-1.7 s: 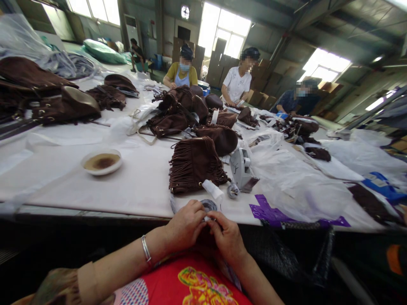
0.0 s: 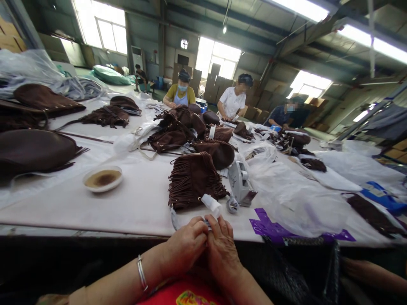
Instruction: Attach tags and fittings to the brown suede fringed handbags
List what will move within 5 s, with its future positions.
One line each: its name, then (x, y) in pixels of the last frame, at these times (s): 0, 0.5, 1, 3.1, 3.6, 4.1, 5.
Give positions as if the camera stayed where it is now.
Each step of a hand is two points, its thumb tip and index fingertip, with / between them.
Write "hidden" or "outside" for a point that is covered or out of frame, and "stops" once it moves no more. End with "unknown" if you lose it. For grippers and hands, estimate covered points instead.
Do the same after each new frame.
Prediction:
brown suede fringed handbag: hidden hidden hidden (264, 104) (260, 109) (243, 102) (178, 140)
gray wrapped bag strap: (207, 224) (198, 217) (194, 203) hidden (261, 134) (261, 134) hidden
gray wrapped bag strap: hidden hidden hidden (250, 138) (234, 151) (226, 146) (208, 203)
left hand: (207, 244)/(207, 248) (200, 231)/(199, 231) (195, 229)/(195, 228) (268, 89)/(267, 89) (262, 97)/(262, 97) (241, 87)/(241, 89) (166, 136)/(170, 136)
right hand: (213, 239)/(202, 227) (227, 248)/(222, 234) (224, 261)/(217, 256) unknown

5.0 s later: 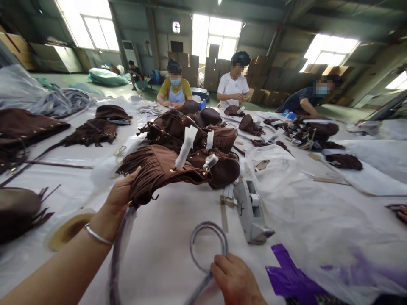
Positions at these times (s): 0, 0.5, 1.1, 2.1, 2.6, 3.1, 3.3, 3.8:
brown suede fringed handbag: (160, 169) (151, 209) (142, 219) stops
gray wrapped bag strap: (207, 254) (200, 284) (198, 288) (190, 276) (193, 275) (199, 267) stops
left hand: (141, 169)/(147, 168) (113, 220)/(112, 209) outside outside/(184, 304) (189, 272)/(201, 268) (198, 264)/(201, 266) (197, 267)/(196, 269) (196, 277)/(195, 280)
right hand: (218, 272)/(214, 275) (217, 300)/outside (213, 276)/(209, 273) (195, 280)/(191, 274) (200, 283)/(192, 243) (203, 274)/(201, 255) (206, 269)/(206, 263) (202, 263)/(205, 268)

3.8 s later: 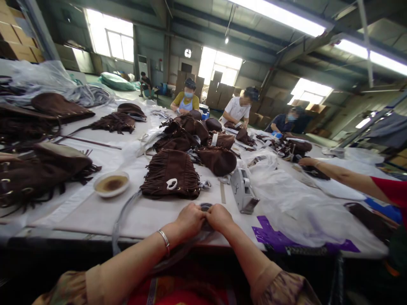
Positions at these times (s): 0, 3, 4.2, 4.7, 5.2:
right hand: (207, 214)/(208, 220) (209, 215)/(208, 213) (212, 212)/(212, 214) (218, 217)/(218, 218) (224, 228)/(222, 232)

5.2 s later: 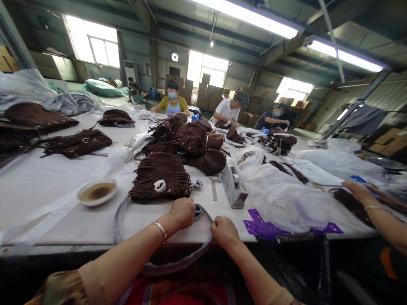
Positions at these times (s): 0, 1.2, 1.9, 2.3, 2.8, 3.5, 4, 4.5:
gray wrapped bag strap: (200, 217) (202, 215) (201, 216) (200, 214) (196, 210) (189, 214) (181, 215) (169, 220)
left hand: (194, 213)/(191, 215) (202, 222)/(204, 224) (196, 219)/(197, 219) (195, 220)/(197, 219) (196, 223)/(198, 219) (186, 227)/(191, 224) (179, 229)/(183, 227) (164, 231)/(167, 231)
right hand: (216, 225)/(214, 229) (208, 214)/(208, 217) (204, 213)/(203, 215) (203, 214)/(202, 216) (202, 211)/(201, 214) (193, 214)/(196, 217) (184, 214)/(189, 216) (168, 219)/(173, 217)

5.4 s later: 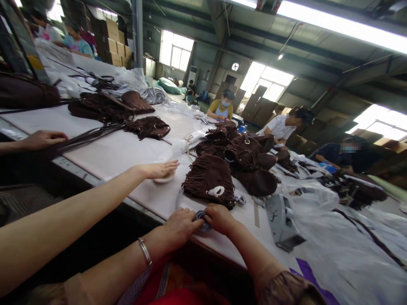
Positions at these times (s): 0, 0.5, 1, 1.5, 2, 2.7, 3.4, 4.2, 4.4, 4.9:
gray wrapped bag strap: (202, 220) (203, 219) (213, 226) (212, 225) (215, 225) (219, 216) (215, 214) (215, 214) stops
strip of clear tape: hidden hidden hidden hidden (256, 212) (232, 232) (222, 220) (219, 223) (218, 223) (215, 222)
left hand: (195, 226)/(203, 224) (193, 224)/(201, 225) (204, 231)/(212, 231) (203, 229)/(211, 231) (207, 230)/(212, 231) (220, 223)/(213, 228) (211, 216)/(212, 223) (211, 216)/(211, 225) (211, 217)/(210, 224) (214, 221)/(211, 228)
right hand: (206, 216)/(208, 218) (241, 210)/(237, 212) (256, 219)/(255, 220) (261, 203)/(258, 200) (255, 218)/(255, 226) (236, 225)/(231, 234) (222, 224)/(220, 216) unknown

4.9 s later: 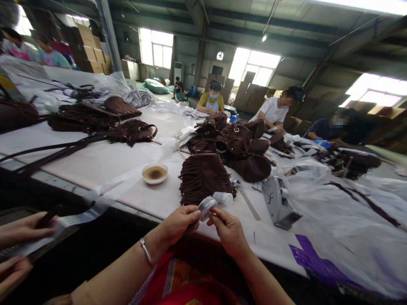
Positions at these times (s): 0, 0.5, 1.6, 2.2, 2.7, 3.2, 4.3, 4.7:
gray wrapped bag strap: (206, 208) (209, 211) (217, 217) (219, 217) (214, 209) (213, 210) (211, 220) (211, 224)
strip of clear tape: (207, 213) (212, 212) (214, 226) (217, 226) (218, 226) (217, 227) hidden hidden
left hand: (204, 212)/(203, 220) (208, 218)/(208, 223) (211, 227)/(216, 226) (213, 231)/(220, 224) (212, 219)/(212, 227) (212, 220)/(209, 228) (209, 236)/(211, 235) (211, 237)/(213, 239)
right hand: (212, 216)/(208, 212) (211, 213)/(209, 216) (217, 226)/(218, 219) (220, 224)/(219, 219) (224, 235)/(219, 233) (220, 231)/(220, 233) (213, 231)/(213, 235) (216, 227)/(212, 226)

